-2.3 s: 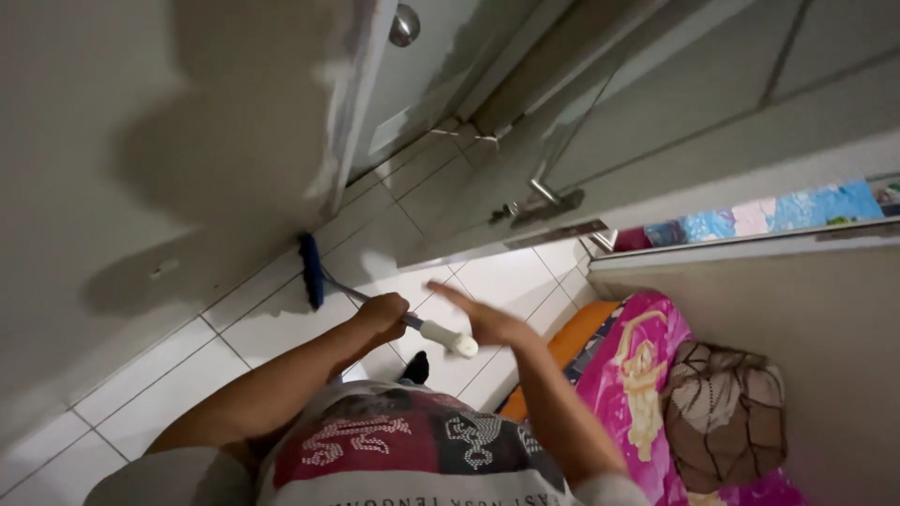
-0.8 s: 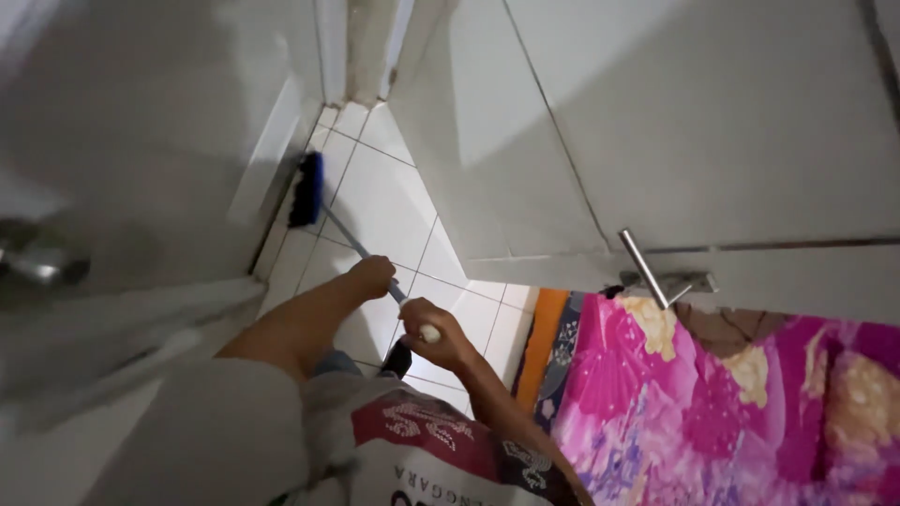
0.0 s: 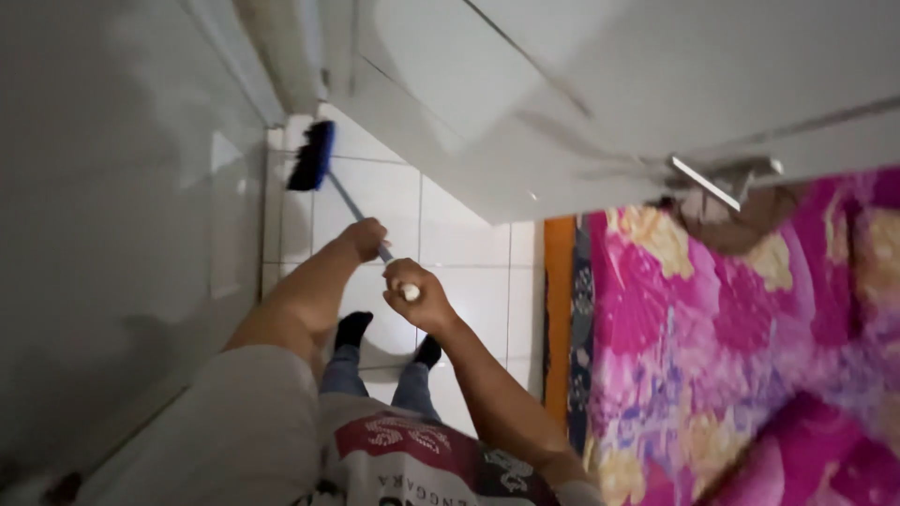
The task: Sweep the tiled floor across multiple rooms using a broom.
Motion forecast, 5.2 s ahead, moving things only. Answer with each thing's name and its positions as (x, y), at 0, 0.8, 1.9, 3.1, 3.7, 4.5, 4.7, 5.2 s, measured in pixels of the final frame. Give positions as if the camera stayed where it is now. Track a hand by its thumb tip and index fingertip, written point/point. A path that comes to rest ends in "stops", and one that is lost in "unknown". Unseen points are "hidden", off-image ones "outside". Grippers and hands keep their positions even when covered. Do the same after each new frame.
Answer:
blue broom with grey handle: (357, 216) (428, 307) (642, 350) (887, 318) (868, 331) (678, 327) (660, 282) (621, 256)
white door with metal lever handle: (577, 98) (577, 98) (577, 98) (670, 5) (564, 185) (174, 234) stops
left hand: (390, 243)/(381, 242) (451, 337)/(448, 329) (651, 352)/(635, 354) (774, 147)/(765, 126) (708, 268)/(707, 242) (652, 301)/(641, 298) (642, 261)/(632, 269) (622, 236)/(609, 251)
right hand: (387, 294)/(396, 289) (489, 398)/(488, 393) (756, 457)/(762, 444) outside outside/(897, 308) (780, 341)/(786, 332) (752, 323)/(757, 318) (721, 281)/(727, 271)

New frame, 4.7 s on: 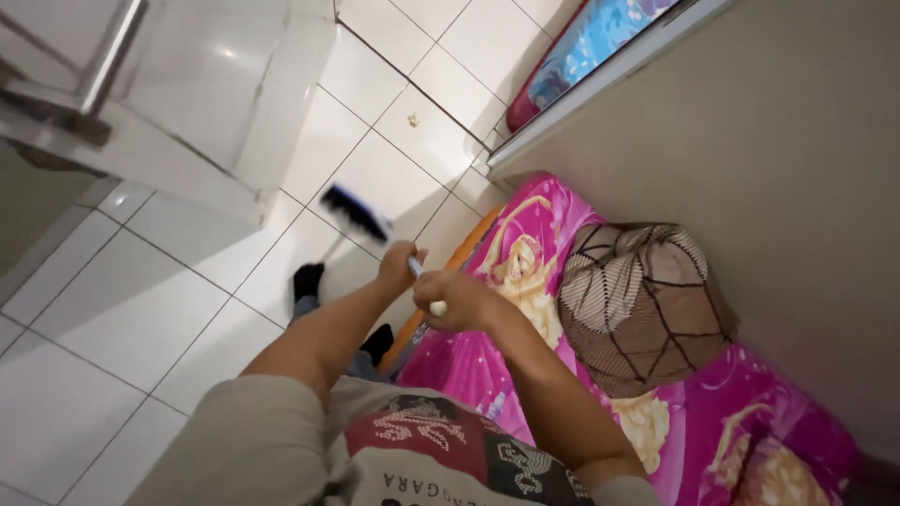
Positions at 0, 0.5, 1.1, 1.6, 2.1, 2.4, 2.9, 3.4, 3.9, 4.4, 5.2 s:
blue broom with grey handle: (398, 250) (333, 152) (358, 38) outside outside outside outside outside outside outside outside
left hand: (428, 254)/(414, 258) (387, 176)/(371, 189) (415, 93)/(396, 102) outside outside outside outside outside (403, 55)/(399, 33) (385, 62)/(385, 58) (381, 34)/(386, 38)
right hand: (428, 319)/(432, 312) (361, 183)/(381, 183) (400, 48)/(426, 46) outside outside outside outside outside outside outside outside

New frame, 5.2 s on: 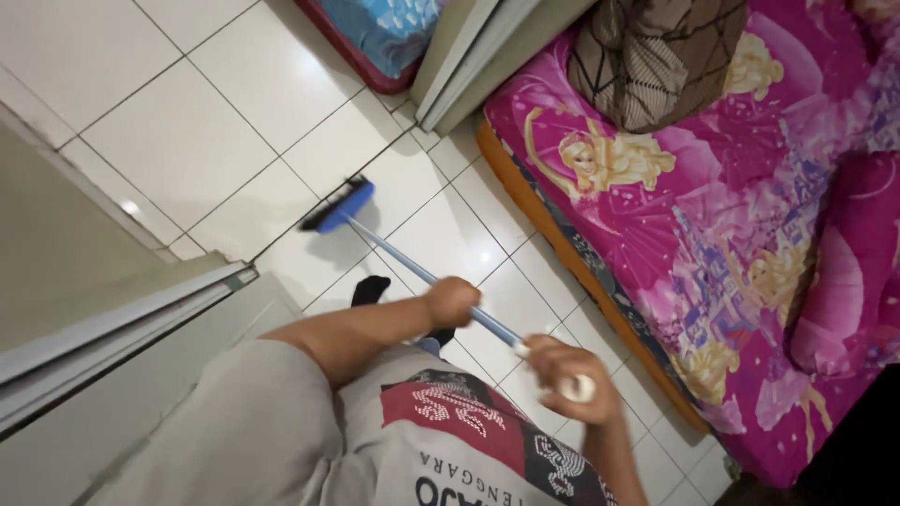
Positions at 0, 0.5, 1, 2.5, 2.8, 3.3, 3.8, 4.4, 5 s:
blue broom with grey handle: (433, 282) (440, 268) (394, 225) (494, 199) (402, 158) (281, 98) (268, 56) outside outside
left hand: (465, 312)/(469, 308) (469, 300)/(470, 299) (427, 255)/(425, 255) (514, 222)/(511, 220) (440, 195)/(444, 188) (351, 138)/(341, 141) (332, 96)/(320, 101) outside outside
right hand: (539, 397)/(550, 390) (552, 389)/(564, 386) (470, 327)/(489, 324) (575, 273)/(587, 258) (524, 232)/(540, 223) (345, 171)/(358, 163) (298, 116)/(302, 98) outside outside

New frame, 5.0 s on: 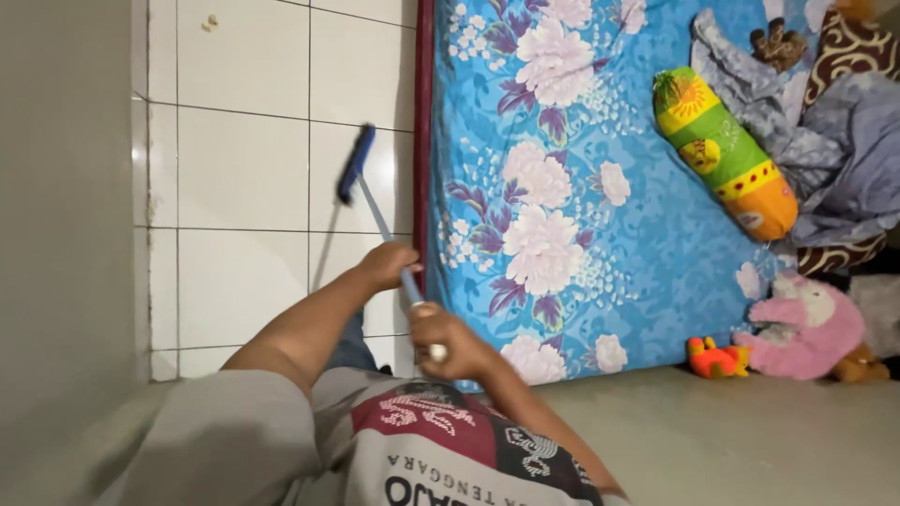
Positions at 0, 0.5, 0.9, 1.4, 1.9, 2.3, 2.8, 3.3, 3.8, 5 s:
blue broom with grey handle: (390, 246) (382, 192) (425, 158) (467, 128) (390, 132) (365, 296) (281, 244) (222, 361) (162, 407) (148, 54)
left hand: (417, 276)/(403, 274) (415, 229)/(399, 225) (444, 190)/(443, 186) (485, 169)/(484, 163) (446, 117)/(430, 135) (386, 276)/(379, 279) (347, 181)/(338, 214) (277, 298)/(280, 318) (227, 327)/(240, 343) (223, 70)/(216, 87)
right hand: (422, 362)/(431, 355) (405, 279)/(414, 270) (452, 211)/(465, 198) (532, 160)/(545, 146) (560, 68)/(553, 58) (400, 267)/(410, 253) (378, 233)/(384, 199) (284, 358)/(278, 350) (194, 419)/(207, 403) (204, 84)/(205, 63)

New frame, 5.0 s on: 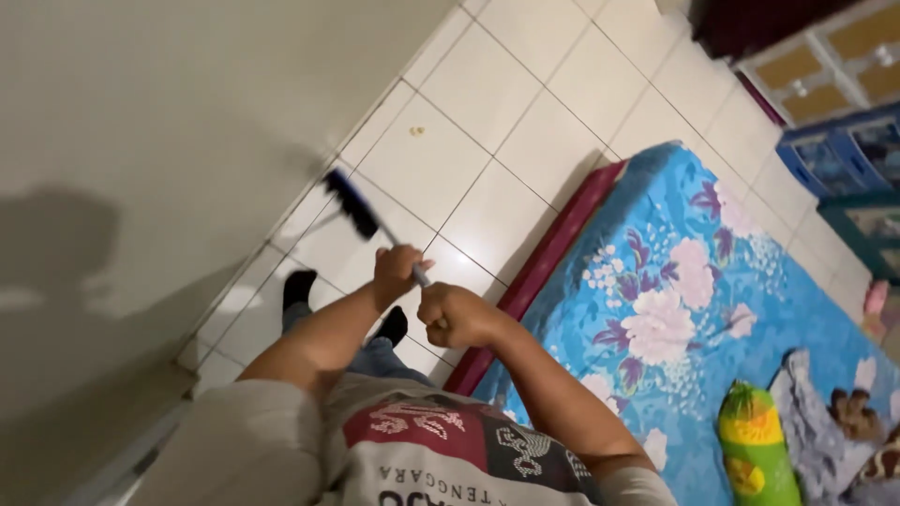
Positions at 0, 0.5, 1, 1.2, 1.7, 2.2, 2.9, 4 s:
blue broom with grey handle: (401, 253) (390, 187) (429, 119) (400, 165) (453, 229) (439, 229) (508, 247) (715, 171)
left hand: (432, 262)/(418, 266) (425, 216)/(405, 220) (456, 178)/(430, 179) (425, 204)/(401, 203) (443, 309)/(433, 284) (420, 272)/(414, 262) (479, 287)/(474, 278) (688, 224)/(675, 212)
right hand: (436, 332)/(448, 325) (421, 229)/(444, 235) (411, 190)/(445, 204) (373, 194)/(410, 206) (448, 295)/(467, 324) (409, 248)/(421, 264) (498, 264)/(507, 284) (748, 224)/(764, 234)

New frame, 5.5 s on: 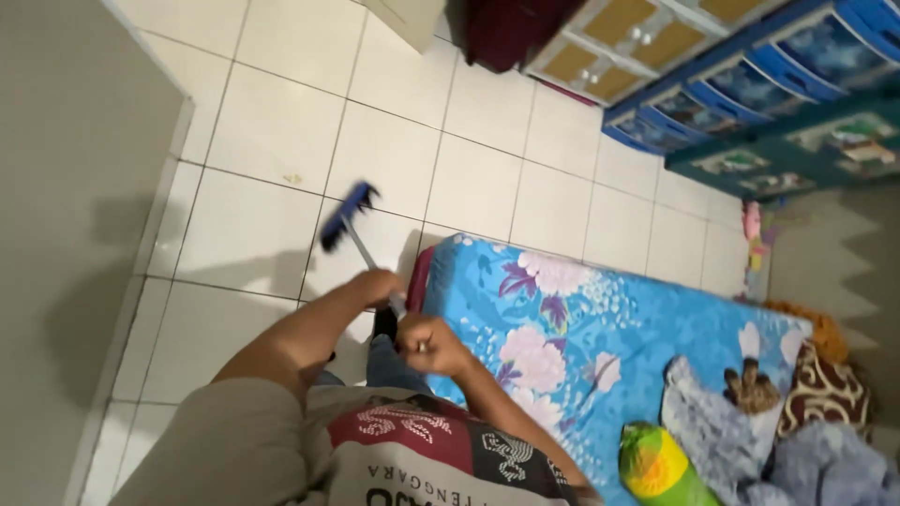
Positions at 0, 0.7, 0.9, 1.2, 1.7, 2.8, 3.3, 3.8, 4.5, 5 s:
blue broom with grey handle: (378, 275) (401, 253) (409, 283) (332, 387) (270, 225) (104, 189) (151, 55) (174, 32) (262, 129) (224, 13)
left hand: (418, 299)/(407, 295) (428, 253)/(423, 255) (447, 265)/(439, 270) (375, 337)/(369, 351) (336, 202)/(325, 226) (216, 195)/(194, 216) (225, 85)/(199, 100) (236, 69)/(217, 83) (297, 210)/(286, 205) (263, 112)/(246, 103)
right hand: (406, 362)/(425, 354) (449, 313)/(470, 305) (508, 321)/(524, 309) (390, 355)/(402, 351) (348, 302)/(371, 273) (116, 191)/(160, 169) (170, 163)/(191, 148) (160, 66)/(182, 53) (172, 75)/(205, 92) (170, 16)/(205, 41)

